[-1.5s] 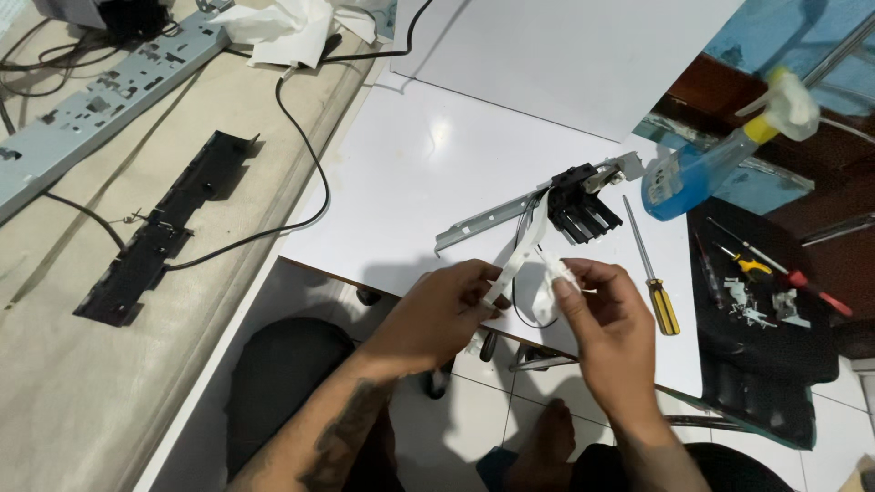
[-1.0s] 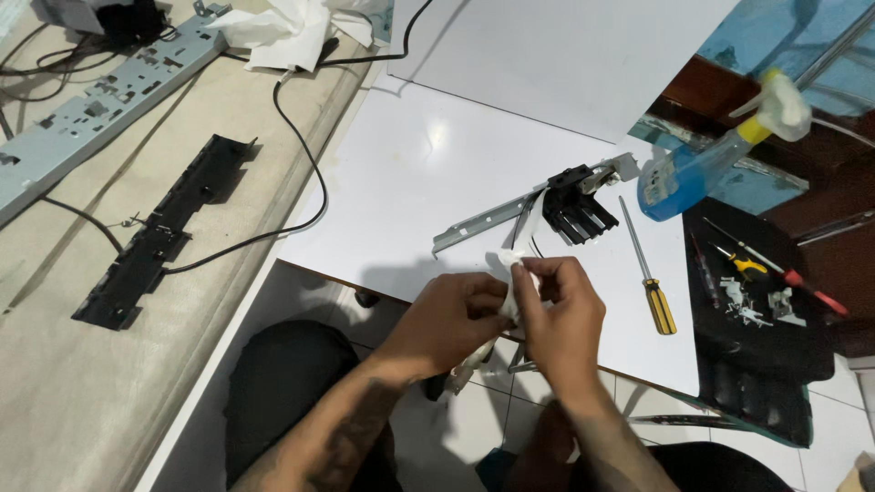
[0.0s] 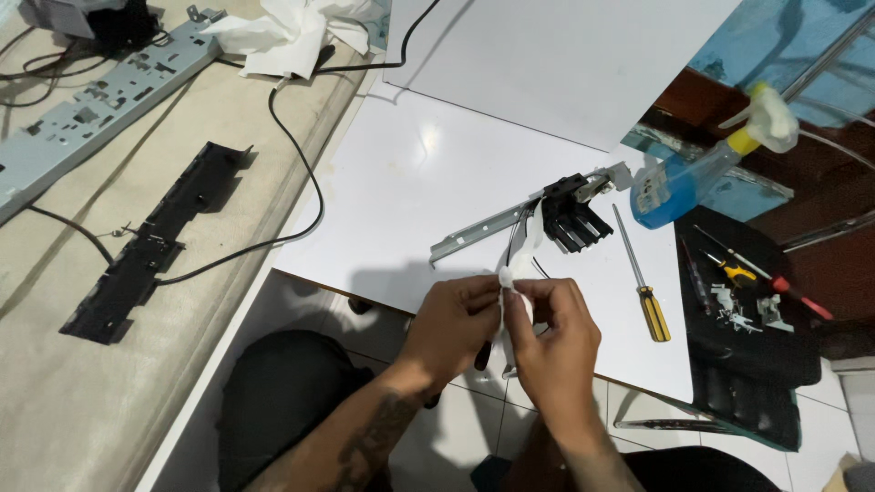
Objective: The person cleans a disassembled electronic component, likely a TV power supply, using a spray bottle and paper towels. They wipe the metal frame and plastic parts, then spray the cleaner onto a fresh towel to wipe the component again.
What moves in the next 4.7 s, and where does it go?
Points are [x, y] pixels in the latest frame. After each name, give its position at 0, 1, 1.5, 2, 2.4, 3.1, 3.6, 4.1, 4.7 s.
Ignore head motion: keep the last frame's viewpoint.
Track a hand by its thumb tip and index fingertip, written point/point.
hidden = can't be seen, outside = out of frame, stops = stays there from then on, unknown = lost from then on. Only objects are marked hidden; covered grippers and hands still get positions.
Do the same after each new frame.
crumpled white paper towel: [514, 303] [542, 289] [535, 281] [549, 235] [552, 229] [613, 285] [582, 296] [601, 291] [590, 307]
metal rail assembly with black carriage and white ribbon cable: [541, 215] [543, 210] [542, 212] [544, 211] [559, 210] [562, 211] [563, 212] [568, 209] [571, 210]
left hand: [502, 306]/[530, 295] [524, 293]/[532, 282] [509, 304]/[534, 297] [517, 301]/[529, 294] [519, 301]/[527, 293] [525, 288]/[524, 292] [529, 287]/[531, 294] [546, 278]/[539, 281] [549, 267]/[544, 285]
right hand: [515, 293]/[518, 291] [553, 293]/[544, 275] [523, 278]/[520, 288] [539, 233]/[533, 254] [560, 211]/[552, 246] [639, 264]/[635, 257] [602, 274]/[595, 275] [615, 268]/[609, 258] [603, 279]/[586, 278]

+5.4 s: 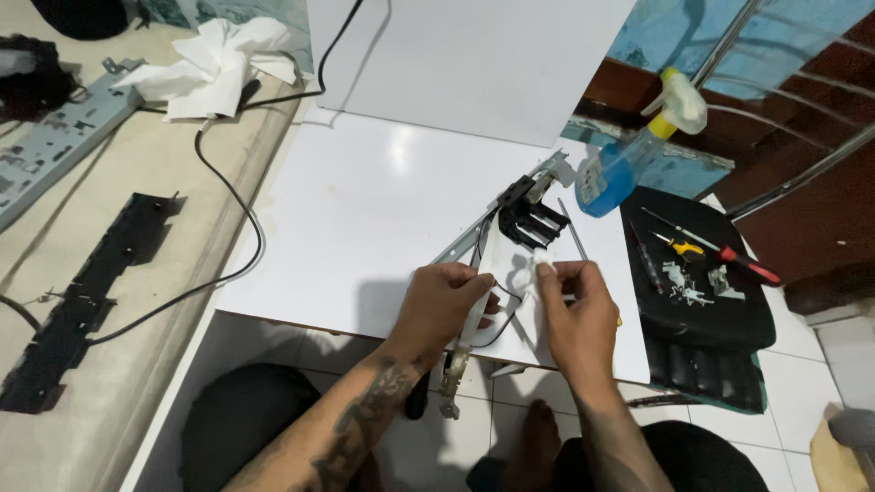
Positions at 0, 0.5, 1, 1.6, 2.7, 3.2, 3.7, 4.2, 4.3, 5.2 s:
crumpled white paper towel: [526, 284] [501, 307] [509, 279] [520, 292] [468, 398] [493, 351] [554, 320] [503, 302] [512, 293] [528, 292]
left hand: [497, 277]/[493, 287] [487, 277]/[487, 285] [490, 280]/[494, 287] [488, 278]/[492, 285] [489, 258]/[490, 270] [509, 292]/[513, 304] [502, 298]/[526, 288] [497, 305]/[502, 320] [497, 312]/[502, 330] [501, 315]/[515, 291]
right hand: [545, 266]/[551, 273] [498, 267]/[507, 266] [508, 247]/[525, 235] [521, 262]/[525, 258] [471, 365]/[475, 359] [505, 322]/[502, 319] [574, 300]/[587, 278] [511, 287]/[514, 283] [519, 278]/[525, 275] [547, 266]/[549, 267]

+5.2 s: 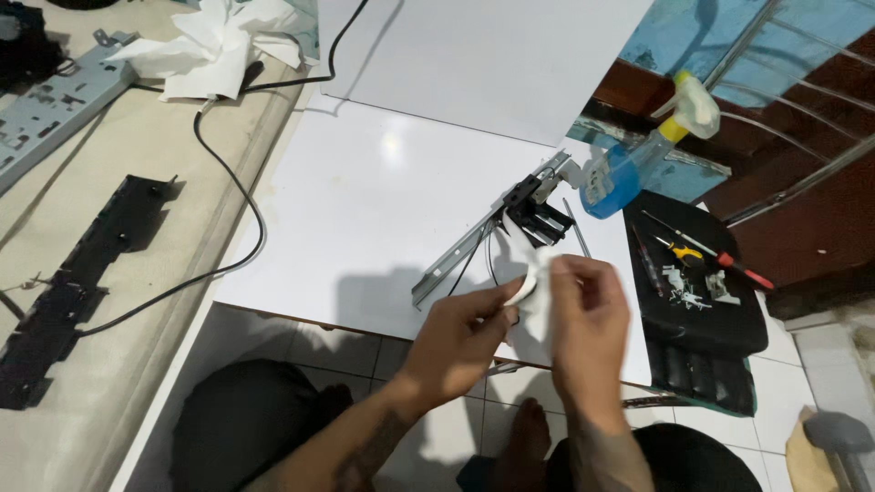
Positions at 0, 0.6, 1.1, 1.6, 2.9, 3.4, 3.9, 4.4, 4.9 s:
crumpled white paper towel: [539, 291] [548, 289] [560, 336] [507, 296] [580, 337] [515, 314] [500, 279] [496, 275] [525, 288]
left hand: [511, 313]/[525, 289] [509, 310]/[521, 283] [517, 309]/[534, 301] [504, 311]/[518, 280] [500, 300]/[511, 280] [502, 306]/[521, 292] [492, 306]/[510, 267] [486, 303]/[514, 273] [493, 301]/[502, 267]
right hand: [560, 266]/[560, 267] [563, 267]/[564, 259] [565, 302]/[567, 291] [515, 272]/[521, 274] [596, 289]/[562, 287] [522, 296]/[525, 289] [506, 255]/[510, 258] [499, 263]/[501, 263] [531, 269]/[541, 259]

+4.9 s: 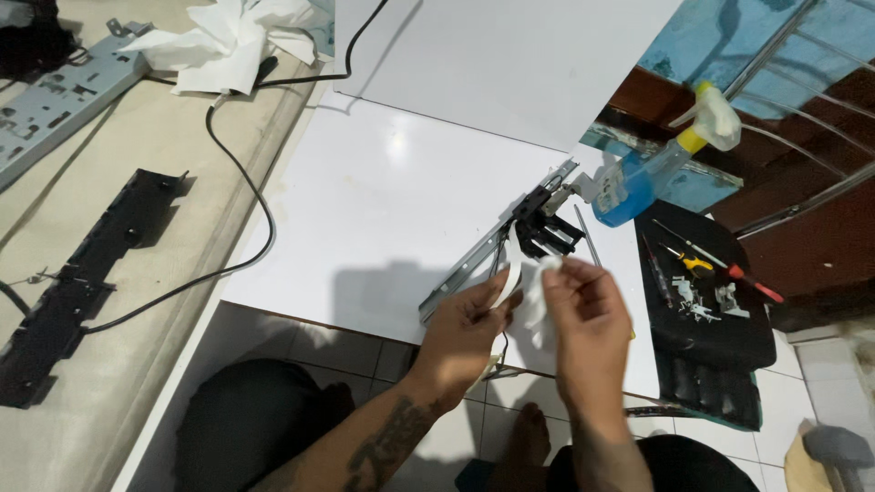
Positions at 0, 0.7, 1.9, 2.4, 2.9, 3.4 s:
crumpled white paper towel: [537, 295] [523, 328] [513, 326] [550, 320] [504, 313] [599, 322]
left hand: [503, 306]/[513, 272] [518, 322]/[532, 300] [506, 328]/[523, 304] [522, 331]/[529, 307] [502, 334]/[516, 317] [521, 339]/[528, 315]
right hand: [544, 276]/[555, 265] [531, 319]/[535, 302] [511, 316]/[511, 309] [554, 306]/[563, 289] [513, 283]/[520, 279] [601, 299]/[604, 288]

